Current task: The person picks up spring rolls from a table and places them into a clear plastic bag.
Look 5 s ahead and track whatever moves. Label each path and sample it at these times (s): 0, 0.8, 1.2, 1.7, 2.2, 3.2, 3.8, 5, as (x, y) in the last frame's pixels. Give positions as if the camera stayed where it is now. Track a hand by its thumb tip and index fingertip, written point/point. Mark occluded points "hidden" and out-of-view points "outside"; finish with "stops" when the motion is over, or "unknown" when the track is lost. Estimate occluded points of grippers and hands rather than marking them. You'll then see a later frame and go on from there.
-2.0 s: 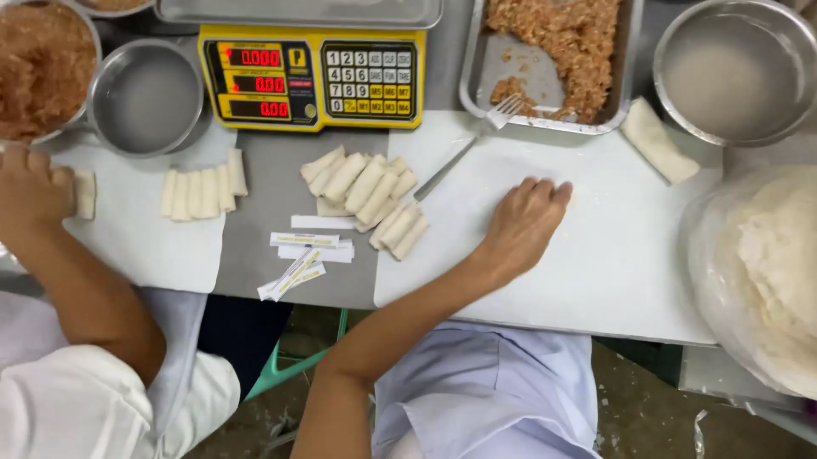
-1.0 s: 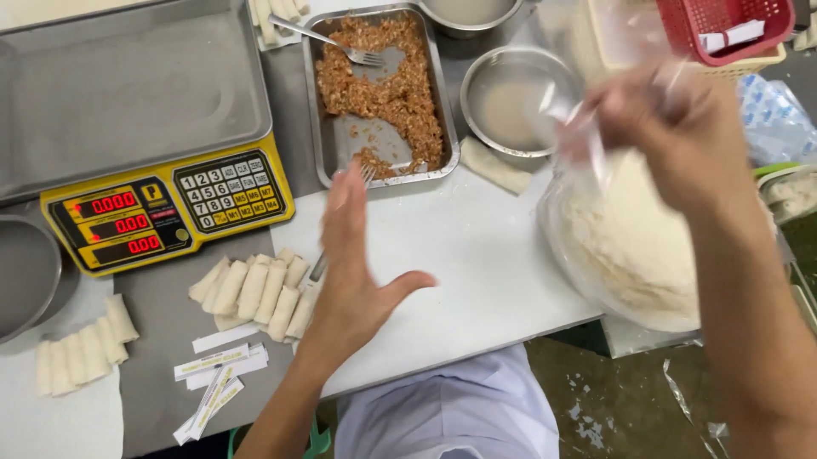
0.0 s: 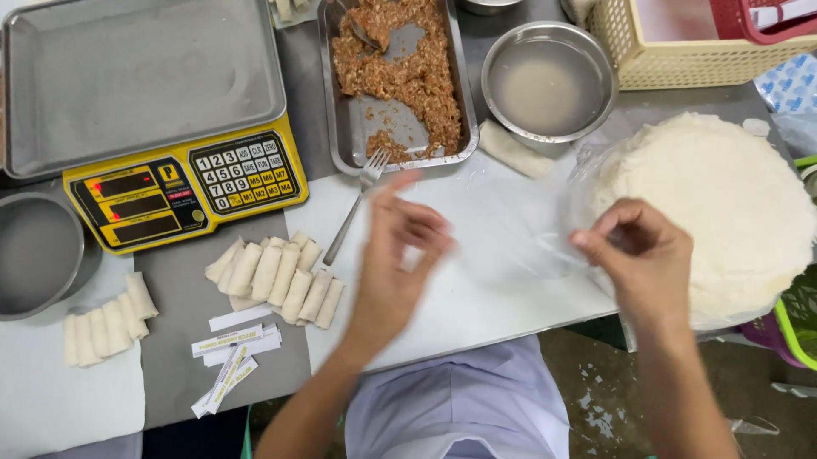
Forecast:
clear plastic bag: (543, 229) (501, 219) (482, 237) (439, 287) (464, 273) (471, 264) stops
spring roll: (329, 303) (329, 303) (329, 303) (329, 303) (329, 303) (313, 289) (441, 264) (494, 297)
spring roll: (314, 296) (314, 296) (314, 296) (314, 296) (314, 296) hidden (328, 290) (477, 285)
left hand: (464, 246)/(427, 177) (500, 282)/(508, 283) (515, 236)/(498, 183) (489, 274)/(447, 218) (375, 329)/(377, 315) (312, 287)/(298, 258) (323, 299)/(310, 273) (474, 303)/(470, 256)
right hand: (565, 240)/(590, 240) (524, 283)/(528, 294) (460, 322)/(459, 327) (532, 273)/(522, 262) (493, 211)/(504, 222) (379, 301)/(359, 261) (438, 284)/(430, 235) (494, 297)/(502, 274)

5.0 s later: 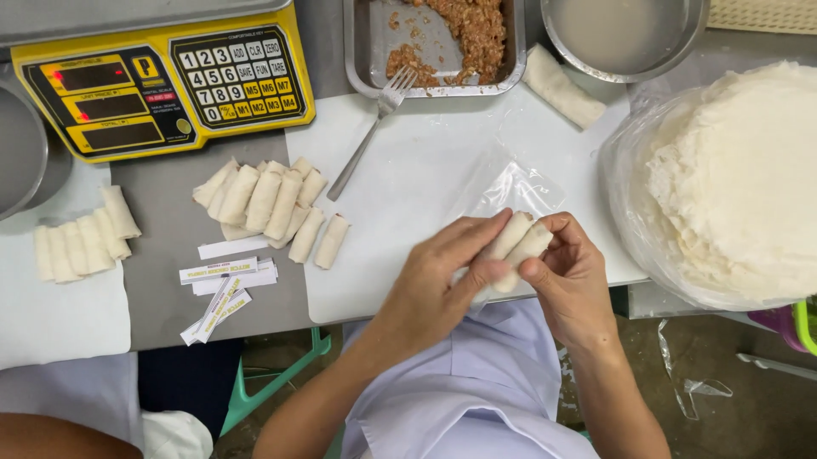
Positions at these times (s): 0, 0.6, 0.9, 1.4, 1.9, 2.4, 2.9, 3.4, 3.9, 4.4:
spring roll: (523, 258) (546, 250) (553, 263) (553, 265) (571, 272) (574, 252) (595, 247) (636, 17) (614, 22) outside
spring roll: (506, 242) (535, 233) (541, 254) (539, 257) (558, 259) (581, 231) (596, 231) (627, 23) (605, 27) hidden
spring roll: (332, 241) (332, 241) (328, 237) (352, 239) (558, 235) (605, 208) (634, 217) (645, 23) hidden hidden
left hand: (508, 265)/(507, 209) (515, 290)/(523, 231) (336, 254)/(330, 231) (352, 257)/(351, 227) (539, 255)/(545, 214) (582, 282)/(576, 204) (593, 257)/(620, 183) (653, 15)/outside (631, 19)/outside outside
right hand: (523, 257)/(531, 232) (581, 220)/(533, 215) (582, 219)/(541, 226) (574, 235)/(533, 221) (561, 251)/(538, 212) (609, 231)/(574, 193) (663, 218)/(636, 190) (504, 289)/(502, 258) (432, 329)/(456, 301) (453, 314)/(475, 305)

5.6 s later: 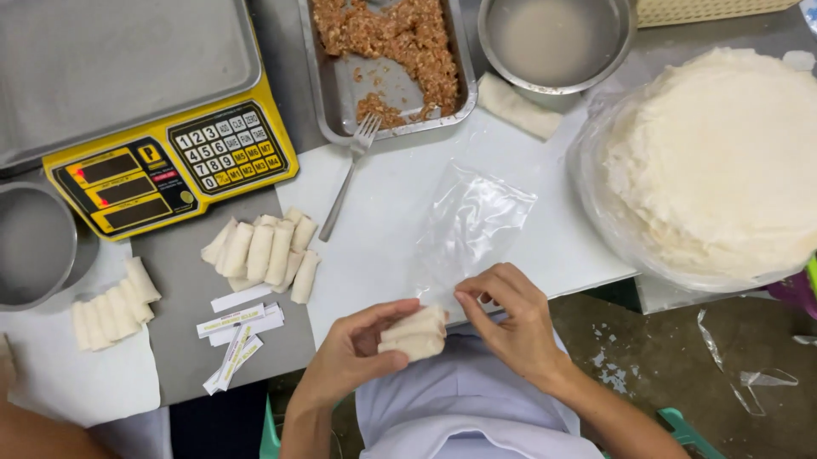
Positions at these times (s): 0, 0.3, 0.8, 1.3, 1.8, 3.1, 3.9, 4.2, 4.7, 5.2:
clear plastic bag: (470, 232) (486, 251) (530, 212) (534, 178) (560, 126) (544, 157) (529, 153) (512, 148) (514, 139) (441, 143)
spring roll: (412, 347) (412, 295) (481, 237) (506, 210) (487, 199) (532, 204) (518, 167) (499, 151) (468, 159) (456, 175)
spring roll: (414, 331) (410, 283) hidden hidden hidden (519, 188) hidden hidden hidden (440, 161)
spring roll: (416, 319) hidden hidden hidden hidden (509, 173) hidden hidden hidden (425, 143)
left hand: (408, 357)/(416, 300) (427, 306)/(414, 268) (480, 263)/(486, 242) (507, 243)/(507, 191) (486, 233)/(487, 169) (531, 237)/(507, 162) (500, 225)/(498, 142) (533, 227)/(494, 125) (505, 216)/(464, 125) (489, 193)/(429, 154)
right hand: (459, 291)/(457, 290) (434, 298)/(432, 297) (452, 257)/(450, 255) (497, 286)/(516, 260) (495, 282)/(518, 255) (506, 261)/(509, 261) (485, 297)/(452, 261) (494, 295)/(498, 273) (476, 297)/(484, 304) (470, 273)/(466, 265)

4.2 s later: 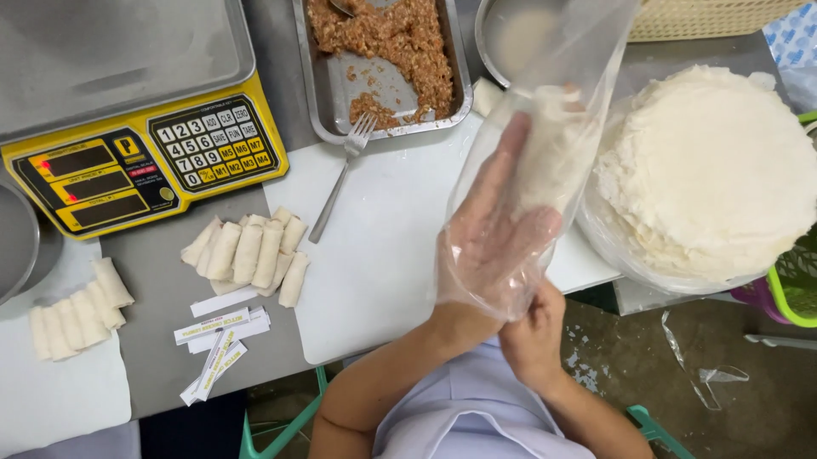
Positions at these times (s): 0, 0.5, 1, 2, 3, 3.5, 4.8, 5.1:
clear plastic bag: (536, 153) (529, 145) (472, 144) (458, 251) (442, 286) (436, 289) (415, 307) (415, 307)
spring roll: (555, 153) (522, 160) (502, 176) (501, 242) (486, 266) (471, 276) (442, 275) (442, 275)
spring roll: hidden hidden (484, 162) (486, 224) (474, 261) (461, 270) (439, 270) hidden
spring roll: hidden hidden (468, 144) (473, 204) (466, 250) (454, 261) (427, 261) hidden
spring roll: (248, 254) (248, 254) (248, 254) (248, 254) (248, 254) (248, 254) (276, 234) (349, 238)
left hand: (555, 230)/(513, 130) (526, 220)/(483, 129) (502, 197)/(450, 156) (497, 259)/(464, 178) (454, 294)/(460, 239) (445, 287)/(454, 234) (293, 243)/(274, 217) (246, 254)/(213, 223)
right hand: (498, 298)/(501, 277) (472, 301)/(480, 309) (478, 276)/(475, 269) (416, 342)/(366, 326) (455, 382)/(453, 362) (432, 214)/(437, 214) (314, 264)/(297, 222) (362, 229)/(343, 211)

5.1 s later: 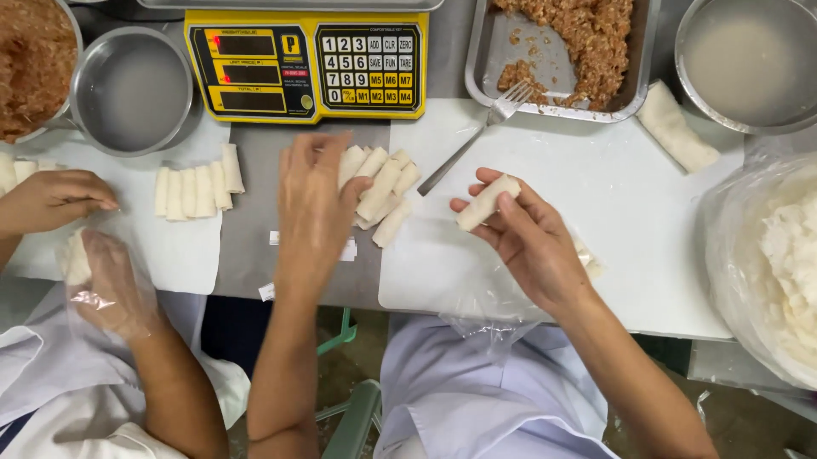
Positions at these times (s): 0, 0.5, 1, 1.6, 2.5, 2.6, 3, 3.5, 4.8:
spring roll: (488, 203) (520, 209) (524, 230) (549, 235) (587, 253) (590, 253) (593, 257) (608, 262) outside
spring roll: (350, 166) (335, 169) (474, 211) (530, 224) (574, 243) (577, 243) (573, 245) (587, 247) (792, 94)
spring roll: (369, 170) (369, 170) (369, 170) (369, 170) (364, 170) (363, 171) (502, 193) (585, 225) (791, 96)
left hand: (377, 185)/(360, 144) (338, 181)/(339, 151) (496, 239)/(476, 175) (551, 268)/(541, 186) (380, 200)/(369, 175) (369, 194)/(368, 176) (485, 213)/(495, 177) (573, 236)/(587, 205) outside
right hand: (503, 198)/(480, 174) (538, 205)/(512, 177) (529, 234)/(522, 204) (537, 234)/(551, 210) (617, 207)/(585, 215) (622, 207)/(582, 213) (578, 238)/(578, 211) (595, 244)/(590, 200) (706, 263)/(686, 244)

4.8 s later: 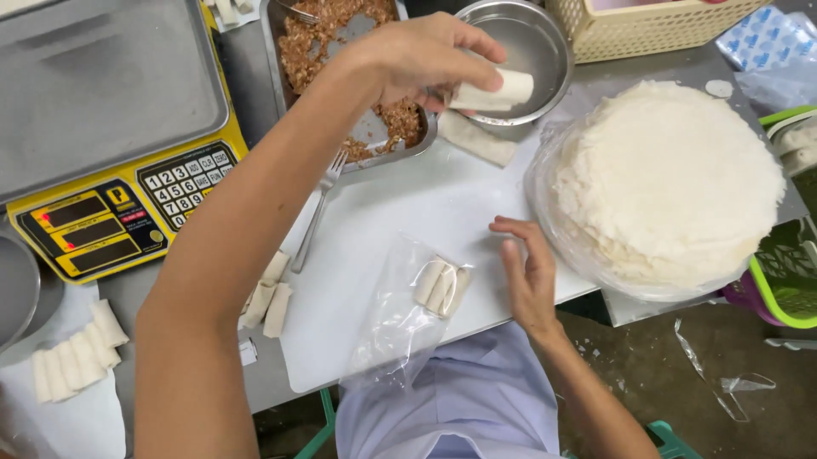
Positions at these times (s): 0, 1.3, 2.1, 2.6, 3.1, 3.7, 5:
clear plastic bag: (406, 312) (406, 312) (406, 312) (412, 301) (411, 298) (412, 284) (455, 301)
spring roll: (500, 85) (500, 47) (354, 185) (348, 458) (360, 374) (381, 307) (445, 314)
spring roll: (485, 98) hidden hidden (343, 439) hidden hidden (430, 311)
spring roll: (472, 105) hidden hidden (332, 426) (339, 371) (347, 309) (409, 313)
left hand: (497, 90)/(506, 67) (471, 57)/(503, 52) (349, 207)/(336, 173) outside/(307, 410) (376, 401)/(357, 377) (377, 317)/(372, 293) (388, 352)/(383, 342)
right hand: (513, 239)/(498, 229) (501, 244)/(488, 244) (482, 271)/(484, 262) (388, 387)/(387, 392) (361, 388)/(365, 392) (448, 282)/(442, 259) (437, 356)/(446, 318)

